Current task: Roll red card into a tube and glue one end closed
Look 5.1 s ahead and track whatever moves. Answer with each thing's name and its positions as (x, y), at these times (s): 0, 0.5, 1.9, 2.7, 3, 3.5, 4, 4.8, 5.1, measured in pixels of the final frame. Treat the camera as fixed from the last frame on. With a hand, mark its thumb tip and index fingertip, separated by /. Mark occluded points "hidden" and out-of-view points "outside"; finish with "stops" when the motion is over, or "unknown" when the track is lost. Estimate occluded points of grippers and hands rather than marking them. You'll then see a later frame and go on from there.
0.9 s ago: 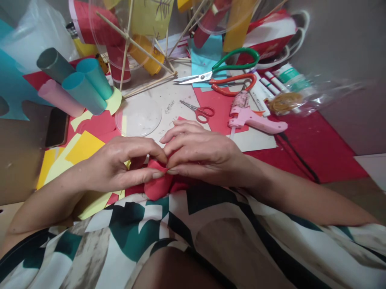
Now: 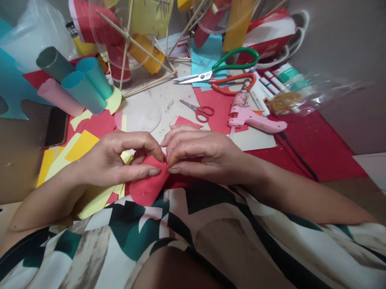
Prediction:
red card tube: (149, 181) (150, 179) (160, 170) (158, 169) (158, 167) (158, 166) (161, 162) stops
left hand: (158, 172)/(160, 166) (159, 171)/(162, 166) (160, 168)/(159, 165) (160, 164)/(158, 163) (159, 163)/(158, 164) (161, 165)/(158, 168) (160, 167)/(159, 169) (160, 167)/(159, 167) (157, 170)/(159, 172)
right hand: (166, 175)/(172, 172) (167, 172)/(173, 170) (163, 170)/(167, 165) (164, 166)/(165, 165) (164, 167)/(166, 167) (163, 169)/(167, 166) (162, 170)/(168, 167) (167, 166)/(167, 165) (169, 169)/(171, 165)

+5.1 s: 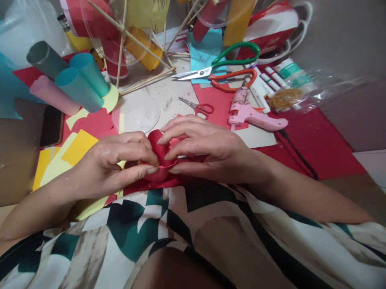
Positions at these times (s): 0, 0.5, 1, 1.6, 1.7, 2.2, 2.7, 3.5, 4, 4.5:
red card tube: (159, 161) (160, 168) (161, 167) (155, 165) (155, 167) (154, 169) (155, 172) (160, 162) (163, 160) (157, 168)
left hand: (155, 171)/(157, 174) (157, 168)/(156, 170) (164, 167)/(162, 165) (154, 166)/(154, 159) (157, 165)/(156, 162) (160, 165)/(159, 161) (160, 165)/(157, 168) (155, 167)/(151, 171) (164, 170)/(165, 166) (159, 166)/(158, 163)
right hand: (167, 170)/(169, 166) (171, 174)/(171, 168) (165, 164)/(172, 166) (168, 161)/(172, 159) (165, 163)/(169, 160) (165, 164)/(171, 163) (164, 166)/(169, 166) (171, 166)/(177, 165) (168, 169)/(168, 167) (167, 168)/(170, 166)

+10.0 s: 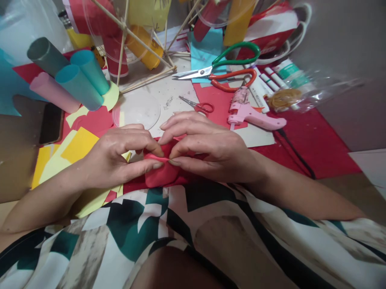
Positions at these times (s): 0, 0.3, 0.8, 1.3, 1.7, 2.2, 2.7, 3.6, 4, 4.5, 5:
red card tube: (162, 165) (162, 165) (162, 164) (162, 163) (162, 160) (160, 161) (158, 163) (159, 164) (162, 164) (161, 172) (140, 107)
left hand: (162, 165)/(160, 162) (162, 165)/(160, 166) (163, 169)/(166, 160) (160, 162)/(158, 157) (160, 160)/(159, 152) (161, 159)/(163, 155) (161, 158)/(160, 159) (162, 162)/(160, 162) (164, 163)/(162, 163) (161, 149)/(154, 152) (140, 120)/(138, 118)
right hand: (169, 158)/(175, 163) (169, 160)/(175, 163) (173, 157)/(175, 163) (168, 161)/(172, 160) (170, 156)/(175, 160) (169, 155)/(175, 159) (168, 157)/(172, 157) (166, 160)/(171, 162) (167, 159)/(172, 164) (170, 149)/(173, 155) (176, 112)/(163, 103)

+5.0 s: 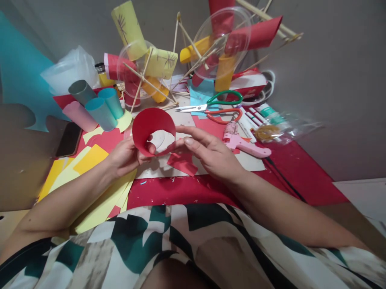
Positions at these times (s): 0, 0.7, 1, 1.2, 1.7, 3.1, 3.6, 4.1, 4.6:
red card tube: (153, 132) (151, 123) (158, 127) (162, 130) (173, 138) (169, 138) (165, 137) (167, 171) (172, 170)
left hand: (152, 142)/(151, 140) (146, 141)/(146, 140) (148, 143)/(150, 142) (149, 144)/(152, 144) (150, 139)/(151, 145) (159, 156)/(159, 145) (152, 153)/(157, 150) (163, 170)/(163, 174) (170, 174)/(169, 172)
right hand: (182, 139)/(171, 131) (180, 141)/(178, 126) (180, 141)/(180, 126) (185, 140)/(186, 119) (182, 148)/(184, 152) (188, 137)/(197, 145) (192, 130)/(191, 134) (186, 154)/(184, 143) (173, 171)/(172, 173)

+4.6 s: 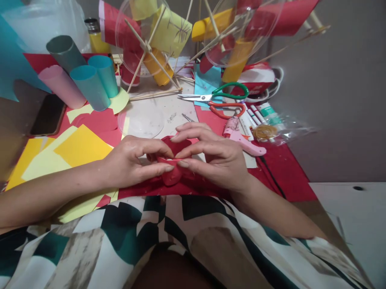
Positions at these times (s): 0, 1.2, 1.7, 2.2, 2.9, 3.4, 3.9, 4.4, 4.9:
red card tube: (174, 161) (175, 158) (174, 154) (184, 161) (171, 165) (172, 166) (169, 167) (166, 177) (161, 158)
left hand: (172, 166)/(171, 164) (174, 170)/(174, 171) (167, 170)/(164, 173) (172, 166)/(177, 157) (172, 137)/(174, 140) (171, 134)/(179, 144) (169, 132)/(176, 147) (178, 158)/(172, 162) (162, 138)/(160, 144)
right hand: (176, 163)/(175, 165) (178, 167)/(176, 167) (186, 141)/(183, 137) (187, 143)/(186, 153) (181, 147)/(185, 153) (184, 151)/(197, 159) (180, 151)/(191, 158) (175, 161)/(188, 168) (180, 146)/(188, 162)

